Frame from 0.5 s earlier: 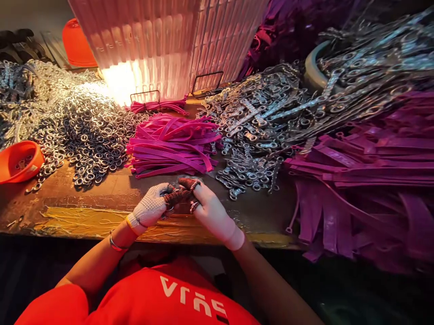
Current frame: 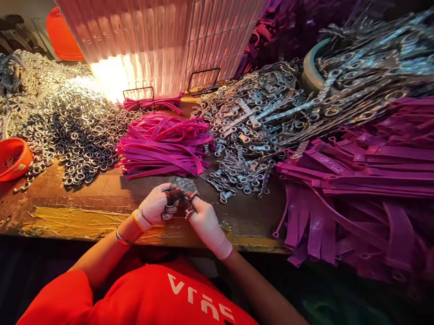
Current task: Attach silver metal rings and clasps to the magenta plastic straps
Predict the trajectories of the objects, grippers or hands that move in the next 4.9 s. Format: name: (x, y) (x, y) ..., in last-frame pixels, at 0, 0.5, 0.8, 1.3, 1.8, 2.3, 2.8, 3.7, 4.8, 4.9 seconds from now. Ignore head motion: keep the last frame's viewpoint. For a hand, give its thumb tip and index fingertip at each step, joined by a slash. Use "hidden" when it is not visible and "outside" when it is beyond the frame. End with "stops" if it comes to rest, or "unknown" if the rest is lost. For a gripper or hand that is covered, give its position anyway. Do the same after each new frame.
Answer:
handful of silver rings: (169, 208) (156, 195) (145, 195) (134, 194) (146, 208) (160, 201) (157, 201) (166, 206) (169, 213) (170, 215)
magenta plastic strap: hidden hidden (159, 175) (147, 213) (165, 230) (175, 230) (176, 229) (137, 194) stops
left hand: (185, 191)/(178, 197) (173, 181)/(176, 182) (154, 178)/(155, 179) (143, 177)/(146, 176) (163, 192)/(160, 200) (171, 198)/(166, 205) (168, 199)/(161, 204) (174, 188)/(184, 199) (180, 221)/(184, 214) (181, 223)/(181, 219)
right hand: (185, 204)/(179, 203) (187, 184)/(183, 182) (176, 210)/(178, 216) (158, 253)/(155, 255) (178, 203)/(173, 201) (182, 203)/(178, 193) (179, 205)/(182, 206) (232, 204)/(232, 199) (194, 205)/(189, 199) (180, 209)/(170, 203)

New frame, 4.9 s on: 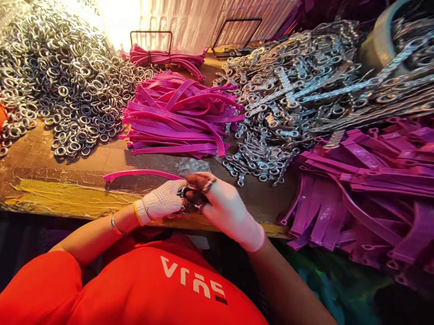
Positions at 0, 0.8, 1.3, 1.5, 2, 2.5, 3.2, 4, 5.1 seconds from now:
handful of silver rings: (184, 198) (178, 198) (172, 208) (170, 210) (172, 194) (171, 198) (166, 175) (181, 192) (180, 190)
magenta plastic strap: hidden hidden hidden hidden hidden hidden (217, 139) (165, 158) (165, 160)
silver metal clasp: (200, 183) (194, 188) (187, 201) (186, 199) (186, 189) (186, 189) (202, 180) stops
left hand: (199, 208)/(196, 203) (201, 188)/(196, 191) (194, 203)/(189, 202) (191, 200)/(184, 201) (191, 194)/(183, 193) (189, 189)/(182, 192) (169, 152)/(181, 161) (194, 195)/(201, 190) (193, 191)/(184, 197)
right hand: (197, 192)/(185, 185) (196, 188)/(199, 185) (188, 198)/(190, 195) (190, 196)/(186, 197) (193, 194)/(184, 189) (194, 194)/(190, 190) (215, 157)/(214, 158) (205, 201)/(197, 200) (206, 200)/(200, 198)

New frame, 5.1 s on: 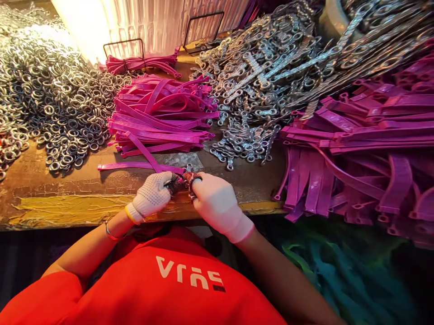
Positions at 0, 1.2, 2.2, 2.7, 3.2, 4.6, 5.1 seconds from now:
handful of silver rings: (171, 185) (148, 186) (179, 197) (166, 211) hidden (169, 171) (162, 193)
magenta plastic strap: (151, 159) (130, 163) (121, 186) stops
magenta plastic strap: hidden hidden hidden hidden hidden (147, 144) (160, 157)
silver metal clasp: (186, 181) (182, 183) (205, 202) stops
silver metal clasp: hidden hidden hidden (188, 193) (182, 192) (195, 168) (178, 186)
left hand: (183, 183)/(176, 191) (154, 182)/(153, 184) (196, 198)/(192, 172) (189, 210)/(187, 212) unknown
right hand: (197, 191)/(192, 190) (183, 186)/(185, 179) (227, 172)/(227, 167) (195, 192)/(181, 184) (190, 197)/(176, 190) (201, 177)/(190, 163) (190, 192)/(183, 190)

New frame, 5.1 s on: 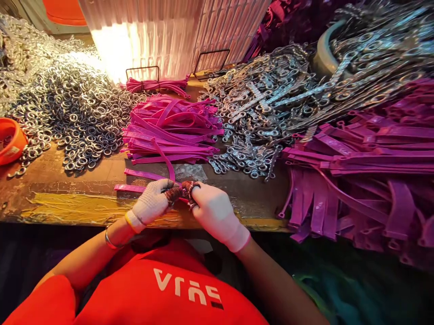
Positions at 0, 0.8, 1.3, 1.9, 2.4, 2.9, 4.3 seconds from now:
handful of silver rings: (168, 198) (162, 195) (158, 193) (174, 204) (167, 197) (165, 210) (149, 185)
magenta plastic strap: (168, 164) (156, 167) (140, 190) stops
silver metal clasp: (183, 192) (188, 195) (201, 202) stops
silver metal clasp: hidden hidden hidden hidden (206, 176) (181, 190) (186, 160)
left hand: (182, 191)/(179, 197) (166, 193)/(166, 197) (172, 180)/(173, 174) (192, 190)/(189, 191) (183, 191)/(178, 191) (181, 190)/(176, 203) (156, 164)/(163, 171)
right hand: (194, 199)/(188, 197) (191, 201)/(192, 199) (229, 169)/(229, 169) (228, 172)/(226, 169) (209, 184)/(202, 172) (183, 193)/(182, 182) (189, 163)/(187, 162)

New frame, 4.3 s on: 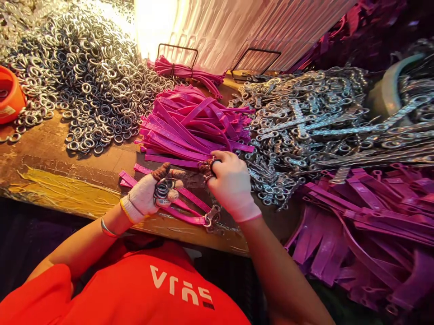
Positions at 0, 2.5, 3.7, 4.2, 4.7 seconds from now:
handful of silver rings: (162, 190) hidden (192, 222) (184, 217) (192, 225)
magenta plastic strap: (178, 162) (186, 265) (190, 182) (189, 185) (193, 189)
silver metal clasp: (205, 167) (196, 235) (199, 209) hidden hidden
silver metal clasp: hidden hidden hidden (231, 192) (222, 207)
left hand: (176, 168)/(181, 177) (191, 231)/(191, 240) (202, 228)/(209, 223) (210, 208)/(211, 209) (225, 211)/(211, 224)

